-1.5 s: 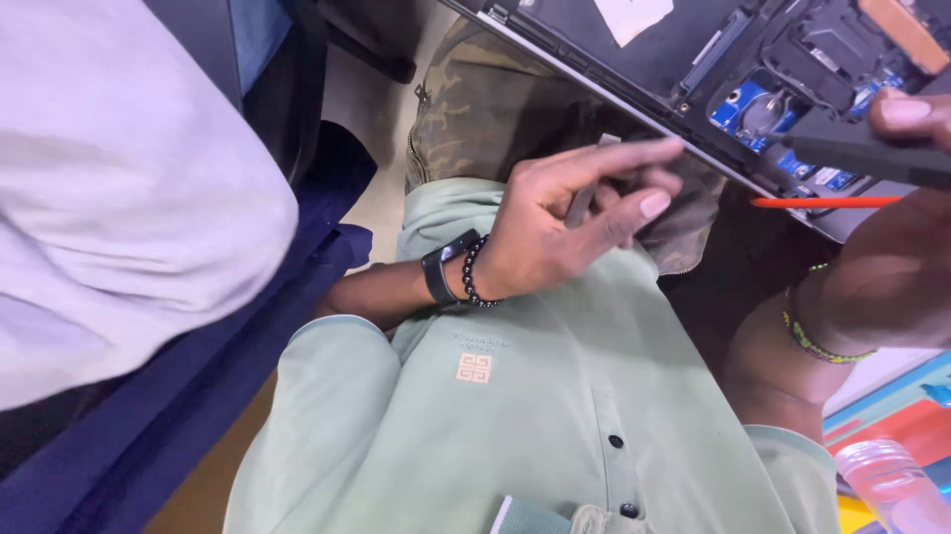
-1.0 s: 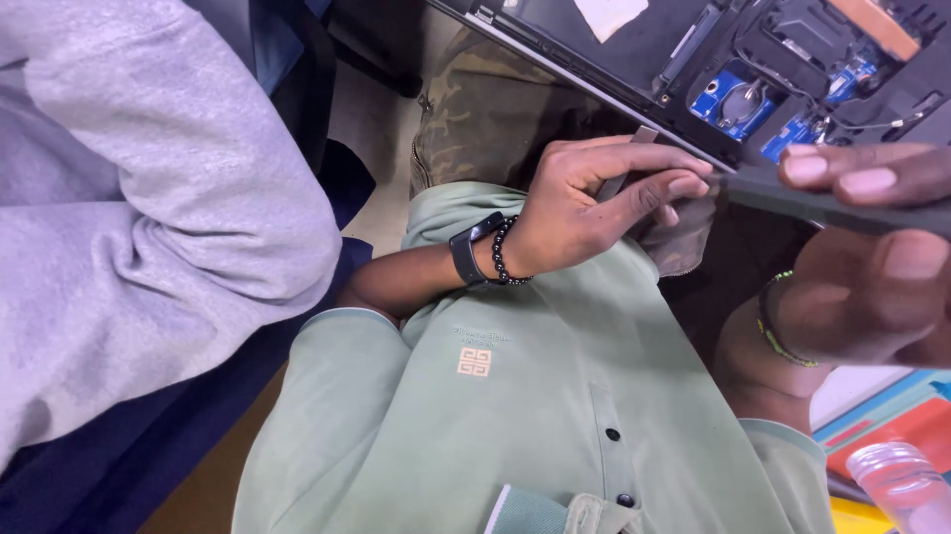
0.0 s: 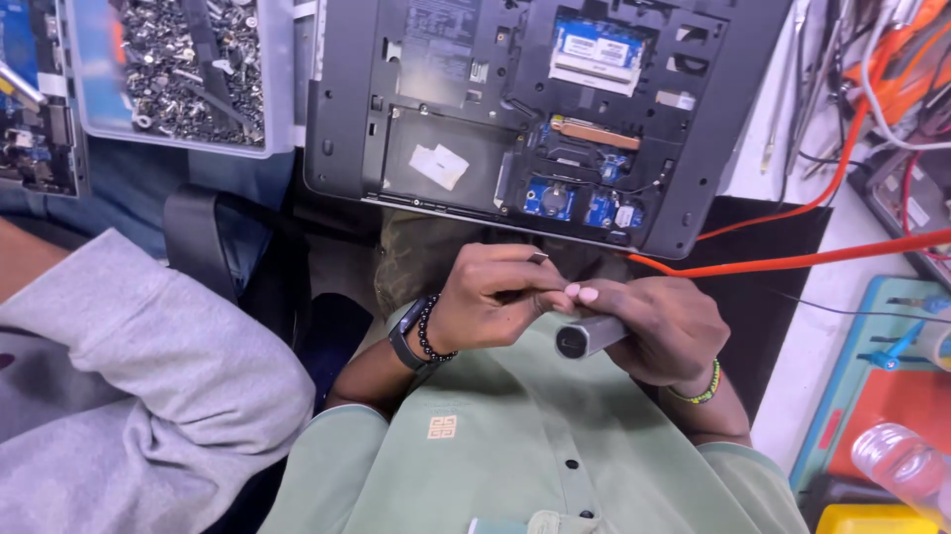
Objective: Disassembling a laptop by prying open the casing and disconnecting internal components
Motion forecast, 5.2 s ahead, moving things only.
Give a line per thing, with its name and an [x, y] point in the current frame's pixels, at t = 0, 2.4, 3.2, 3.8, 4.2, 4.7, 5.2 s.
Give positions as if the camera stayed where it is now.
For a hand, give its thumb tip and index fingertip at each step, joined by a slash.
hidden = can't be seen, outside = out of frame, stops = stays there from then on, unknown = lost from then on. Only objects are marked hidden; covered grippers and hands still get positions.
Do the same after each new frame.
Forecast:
dark grey electric screwdriver: [597, 332] [780, 335] [395, 132] [484, 147] [663, 191] [709, 237] [536, 159]
flat metal pry tool: [535, 261] [331, 226] [329, 220] [322, 231] [328, 224] [358, 261] [382, 240]
left hand: [573, 296]/[567, 300] [359, 201]/[343, 178] [348, 193]/[319, 157] [331, 202]/[345, 184] [357, 199]/[319, 167] [391, 252]/[335, 239] [382, 221]/[352, 202]
right hand: [595, 309]/[587, 296] [837, 374]/[767, 345] [370, 148]/[397, 115] [480, 142]/[492, 119] [664, 166]/[672, 118] [734, 194]/[703, 172] [537, 210]/[520, 171]

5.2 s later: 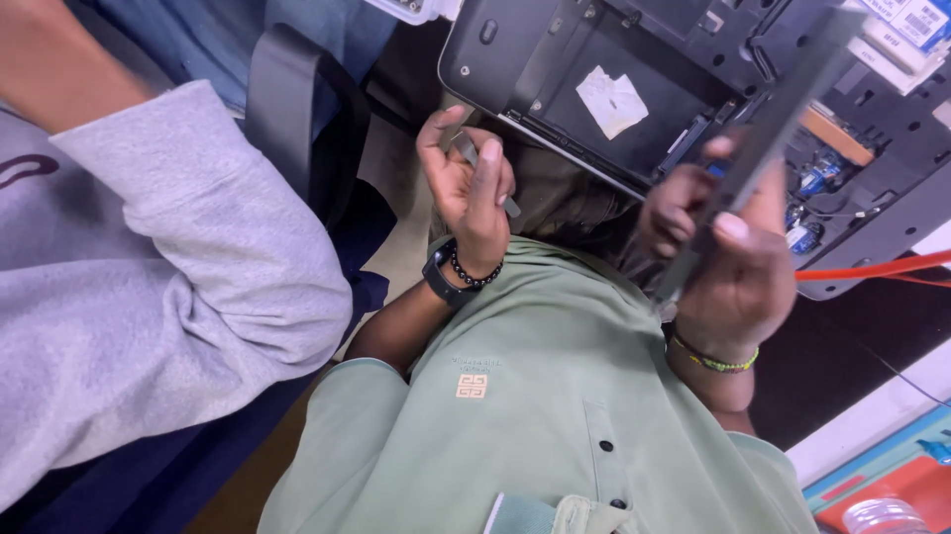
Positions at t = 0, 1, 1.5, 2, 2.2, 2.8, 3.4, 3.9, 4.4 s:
dark grey electric screwdriver: [755, 156] [718, 122] [697, 143] [652, 183] [617, 170] [573, 185] [572, 188] [581, 185] [595, 173]
flat metal pry tool: [484, 172] [495, 132] [500, 132] [506, 138] [504, 140] hidden hidden hidden hidden
left hand: [493, 150]/[464, 113] [511, 135]/[494, 97] [512, 135]/[504, 95] [517, 136]/[533, 130] [515, 134]/[538, 130] [487, 142]/[490, 178] [498, 146]/[495, 173] [527, 147]/[510, 159] [528, 150]/[512, 160]
right hand: [727, 224]/[716, 160] [706, 123]/[779, 78] [654, 136]/[777, 88] [594, 166]/[658, 153] [598, 165]/[651, 143] [576, 180]/[592, 179] [566, 179]/[591, 179] [568, 178]/[608, 177] [598, 168]/[628, 151]

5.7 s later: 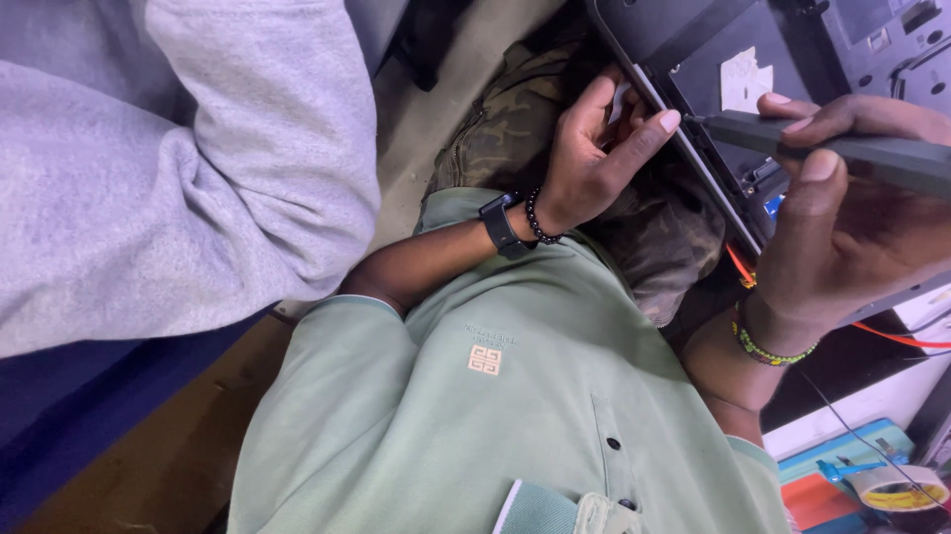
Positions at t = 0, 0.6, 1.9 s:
flat metal pry tool: [618, 104] [585, 122] hidden
left hand: [672, 119]/[639, 126] [630, 123]/[610, 56] [682, 136]/[679, 103]

